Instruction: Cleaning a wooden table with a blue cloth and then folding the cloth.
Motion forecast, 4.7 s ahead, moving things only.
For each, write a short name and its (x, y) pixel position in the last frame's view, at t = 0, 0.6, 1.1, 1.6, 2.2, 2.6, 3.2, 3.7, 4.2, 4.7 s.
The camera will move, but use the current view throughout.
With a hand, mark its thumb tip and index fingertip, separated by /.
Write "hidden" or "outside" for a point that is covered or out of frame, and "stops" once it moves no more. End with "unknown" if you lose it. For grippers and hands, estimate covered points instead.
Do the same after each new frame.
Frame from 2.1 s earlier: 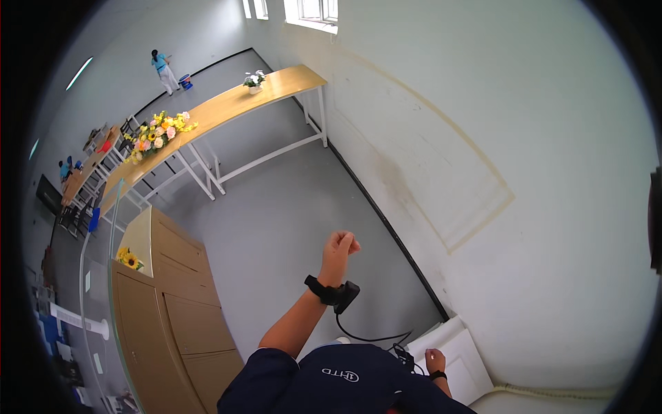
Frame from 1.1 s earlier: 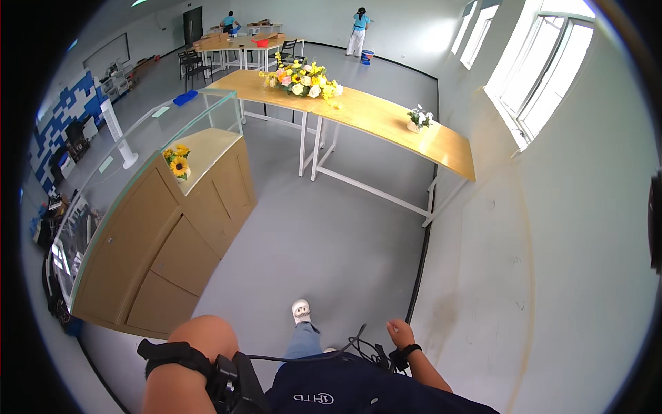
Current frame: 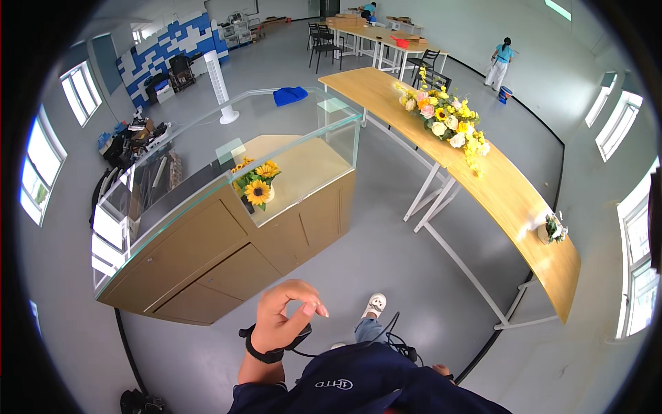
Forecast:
blue cleaning cloth: (290, 95) (290, 95) (290, 95) (283, 104) (335, 120) (453, 143) (473, 182) (453, 164) (435, 135) (408, 149)
left hand: (317, 305)/(317, 306) (368, 191)/(370, 190) (365, 122)/(362, 105) (286, 93)/(271, 90) (339, 122)/(340, 118) (457, 128)/(455, 129) (484, 168)/(490, 161) (432, 109)/(436, 105) (380, 88)/(380, 86) (361, 74)/(361, 75)
right hand: (432, 364)/(431, 365) (456, 301)/(454, 299) (445, 309)/(444, 308) (443, 276)/(441, 277) (439, 262)/(438, 265) (470, 189)/(470, 187) (496, 180)/(470, 178) (462, 151)/(452, 153) (428, 135)/(430, 133) (401, 150)/(401, 138)

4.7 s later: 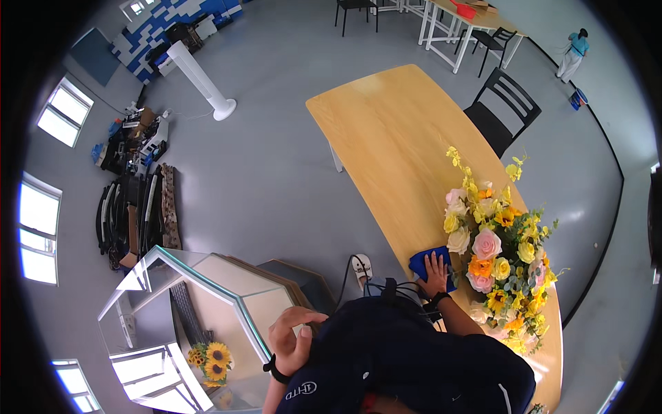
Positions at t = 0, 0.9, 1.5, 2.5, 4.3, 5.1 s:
blue cleaning cloth: (432, 269) (419, 227) (383, 166) (356, 127) hidden (407, 102)
left hand: (309, 327)/(312, 317) (357, 174)/(362, 161) (220, 139)/(224, 137) (250, 71)/(255, 70) (401, 26)/(405, 28) (454, 38)/(456, 41)
right hand: (418, 280)/(426, 255) (410, 233)/(417, 217) (381, 170)/(395, 162) (358, 133)/(374, 134) unknown

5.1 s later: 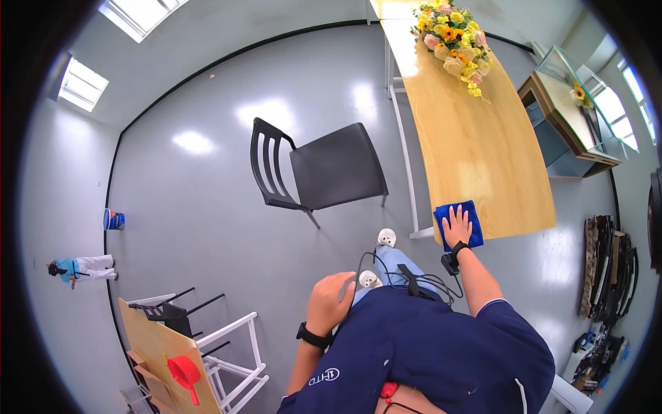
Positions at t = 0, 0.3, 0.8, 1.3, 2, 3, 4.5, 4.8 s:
left hand: (347, 283)/(348, 275) (368, 239)/(370, 229) (414, 191)/(418, 182) (456, 201)/(460, 195) (418, 110)/(421, 94) (410, 90)/(419, 88) (418, 72)/(426, 66) (417, 69)/(425, 63)
right hand: (443, 221)/(451, 208) (445, 229)/(450, 215) (442, 232)/(453, 215) (437, 226)/(449, 213) (436, 219)/(452, 218) (449, 216)/(466, 213) (464, 212)/(476, 222) (470, 215)/(478, 218)

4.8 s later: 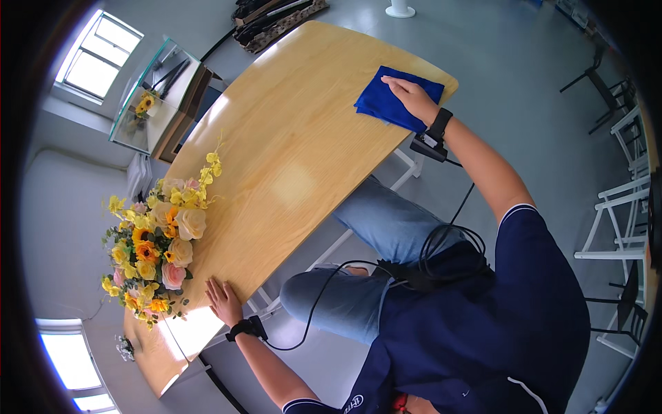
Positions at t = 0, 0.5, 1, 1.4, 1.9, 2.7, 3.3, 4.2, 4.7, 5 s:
blue cleaning cloth: (398, 99) (398, 108) (409, 114) (408, 111) (348, 147) (439, 82) (302, 223) (296, 218) (429, 86) (401, 94)
left hand: (225, 284)/(210, 278) (227, 294)/(214, 291) (233, 286)/(218, 291) (234, 282)/(214, 290) (233, 273)/(222, 273) (223, 282)/(222, 283) (224, 281)/(222, 281) (232, 275)/(224, 276) stops
right hand: (389, 84)/(380, 80) (410, 98)/(402, 84) (417, 112)/(407, 90) (415, 116)/(407, 93) (345, 165)/(335, 147) (435, 85)/(435, 73) (317, 239)/(303, 228) (304, 237)/(290, 224) (429, 90)/(424, 78) (400, 104)/(396, 90)

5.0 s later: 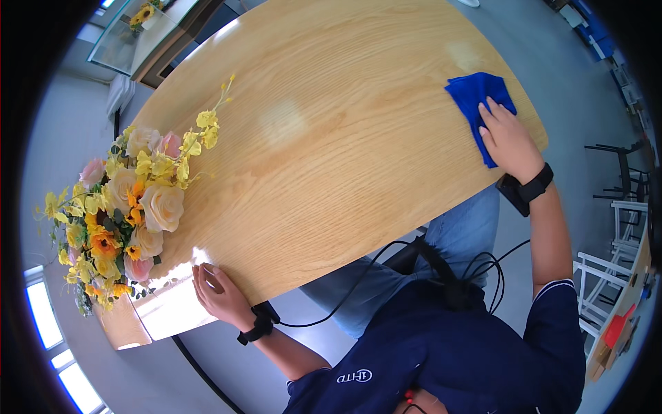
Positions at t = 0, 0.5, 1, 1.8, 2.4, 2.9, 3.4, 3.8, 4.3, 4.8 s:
blue cleaning cloth: (481, 112) (348, 207) (351, 208) (346, 205) (324, 214) (303, 225) stops
left hand: (212, 271)/(200, 268) (212, 269)/(201, 266) (275, 269)/(265, 253) (388, 229)/(354, 200) (325, 248)/(329, 216) (320, 241)/(303, 219) (320, 239)/(302, 216) (334, 243)/(315, 212) (334, 244)/(313, 213) (334, 239)/(311, 208)
right hand: (481, 127)/(481, 106) (367, 244)/(347, 217) (474, 149)/(475, 129) (471, 149)/(469, 136) stops

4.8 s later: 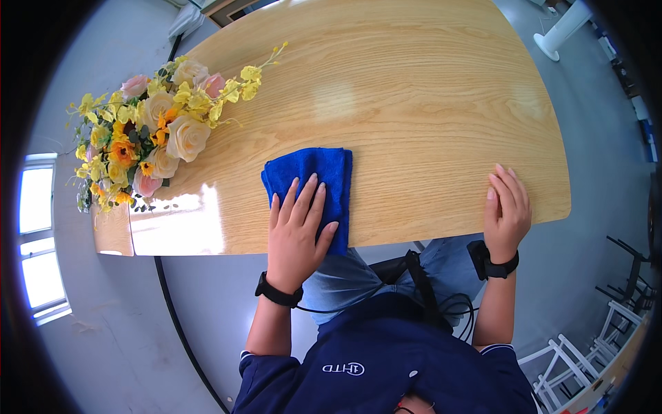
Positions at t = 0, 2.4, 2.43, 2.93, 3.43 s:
left hand: (332, 222)/(322, 186) (263, 220)/(261, 193) (266, 222)/(266, 195) unknown

